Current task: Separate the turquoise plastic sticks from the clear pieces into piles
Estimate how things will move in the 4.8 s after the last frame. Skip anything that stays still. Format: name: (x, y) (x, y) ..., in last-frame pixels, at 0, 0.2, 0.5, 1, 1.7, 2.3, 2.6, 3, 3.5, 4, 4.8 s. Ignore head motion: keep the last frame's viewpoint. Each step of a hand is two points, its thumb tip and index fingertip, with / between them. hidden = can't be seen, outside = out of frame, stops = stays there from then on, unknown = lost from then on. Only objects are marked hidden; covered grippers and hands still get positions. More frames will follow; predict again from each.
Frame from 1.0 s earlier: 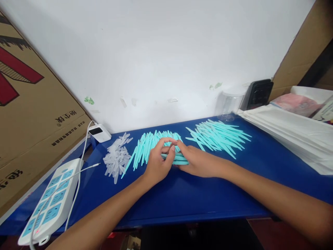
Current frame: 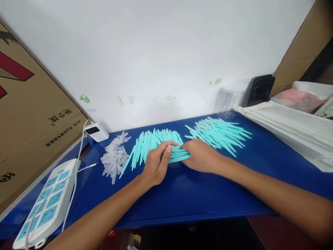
bunch of turquoise plastic sticks: (178, 154) (178, 155) (178, 157) (170, 153) (171, 153) (198, 127) hidden hidden hidden hidden hidden
bunch of turquoise plastic sticks: hidden hidden hidden hidden hidden hidden hidden hidden (179, 143) (175, 128) (173, 130)
left hand: (171, 148)/(178, 145) (172, 149)/(177, 142) (173, 150)/(177, 147) (158, 141)/(164, 136) (163, 143)/(171, 147) (150, 132)/(153, 133) (142, 129)/(139, 132) (131, 131)/(126, 133) (132, 132)/(128, 134) (130, 133)/(125, 134) (131, 138)/(128, 140)
right hand: (183, 156)/(190, 162) (183, 157)/(189, 162) (183, 159)/(186, 163) (171, 150)/(187, 157) (171, 159)/(178, 155) (194, 132)/(201, 133) (199, 133)/(206, 131) (176, 141)/(188, 143) (180, 146)/(184, 145) (182, 133)/(187, 138) (182, 135)/(189, 141)

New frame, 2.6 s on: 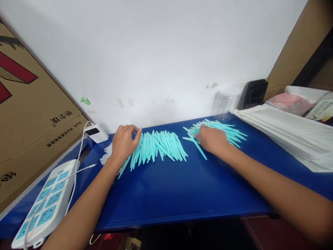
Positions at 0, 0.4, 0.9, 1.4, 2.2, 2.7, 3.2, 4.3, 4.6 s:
bunch of turquoise plastic sticks: hidden hidden (177, 145) (173, 129) (172, 132) (172, 131) (170, 134) stops
clear plastic cap: hidden hidden hidden hidden hidden (142, 135) (155, 135) hidden hidden
left hand: (141, 131)/(138, 133) (130, 133)/(126, 135) (132, 134)/(128, 135) (129, 134)/(125, 136) (130, 139)/(127, 141) (143, 136)/(142, 136) (150, 137)/(151, 137) (133, 133)/(132, 134) (129, 142)/(125, 143)
right hand: (197, 135)/(203, 133) (174, 142)/(186, 145) (178, 148)/(182, 146) (180, 135)/(185, 139) (179, 136)/(187, 143) (180, 135)/(186, 140) (180, 137)/(185, 142) stops

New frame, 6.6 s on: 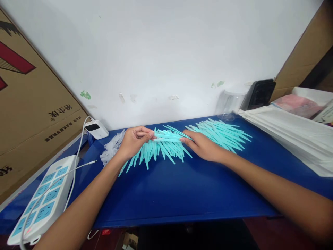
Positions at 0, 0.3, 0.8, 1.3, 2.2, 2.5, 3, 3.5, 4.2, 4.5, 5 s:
bunch of turquoise plastic sticks: (171, 135) (171, 135) (174, 132) (181, 126) (178, 145) (184, 140) (200, 128) (190, 126) (188, 125) stops
left hand: (155, 133)/(153, 135) (156, 131)/(157, 135) (161, 139)/(165, 139) (159, 137)/(162, 138) (169, 146)/(171, 147) (164, 138)/(165, 134) (154, 135)/(152, 133) (123, 135)/(123, 134) (129, 134)/(127, 129) (130, 136)/(132, 134) (135, 137)/(137, 137)
right hand: (181, 138)/(187, 144) (180, 138)/(186, 143) (181, 134)/(186, 140) (188, 125)/(193, 134) (177, 161)/(193, 157) (183, 148)/(198, 146) (200, 132)/(207, 128) (193, 129)/(196, 132) stops

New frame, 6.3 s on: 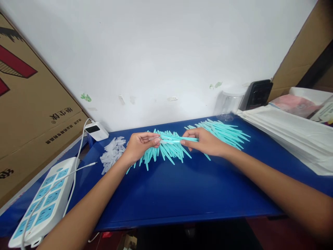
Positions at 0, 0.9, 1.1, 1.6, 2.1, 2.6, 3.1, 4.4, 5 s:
left hand: (161, 141)/(160, 137) (167, 143)/(163, 142) (165, 141)/(164, 140) (159, 142)/(161, 133) (154, 141)/(161, 135) (156, 141)/(160, 131) (159, 136)/(155, 147) (133, 138)/(133, 138) (131, 135)/(132, 135)
right hand: (180, 144)/(185, 146) (177, 142)/(183, 142) (178, 141)/(184, 143) (181, 139)/(189, 146) (180, 142)/(184, 149) (178, 143)/(188, 150) (178, 141)/(190, 152) (180, 139)/(189, 145) (181, 138)/(188, 144)

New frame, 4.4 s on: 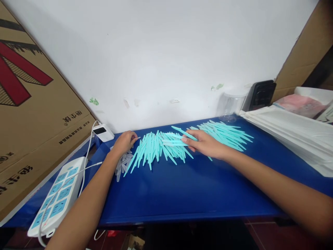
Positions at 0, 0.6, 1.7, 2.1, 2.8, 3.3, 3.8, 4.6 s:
bunch of turquoise plastic sticks: (178, 138) (179, 138) (178, 138) (174, 140) (174, 144) (174, 143) (175, 143) (173, 151)
clear plastic cap: hidden hidden (148, 132) (159, 137) (166, 143) hidden hidden hidden
left hand: (137, 139)/(137, 139) (135, 136)/(136, 137) (147, 129)/(147, 130) (158, 136)/(156, 135) (164, 143)/(163, 142) (141, 137)/(140, 136) (138, 145)/(132, 147) (158, 137)/(157, 137)
right hand: (182, 140)/(191, 145) (182, 138)/(189, 145) (182, 139)/(189, 147) (180, 142)/(189, 150) (178, 147)/(188, 153) (180, 145)/(191, 152) (180, 144)/(191, 151) (178, 147)/(191, 156)

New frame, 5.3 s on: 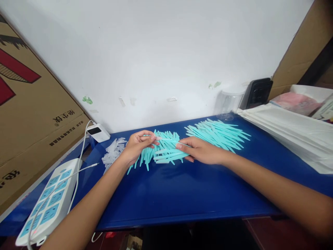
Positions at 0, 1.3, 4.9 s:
bunch of turquoise plastic sticks: (171, 151) (188, 126) hidden
right hand: (176, 146)/(188, 157) (191, 123)/(202, 132) (182, 145)/(184, 144)

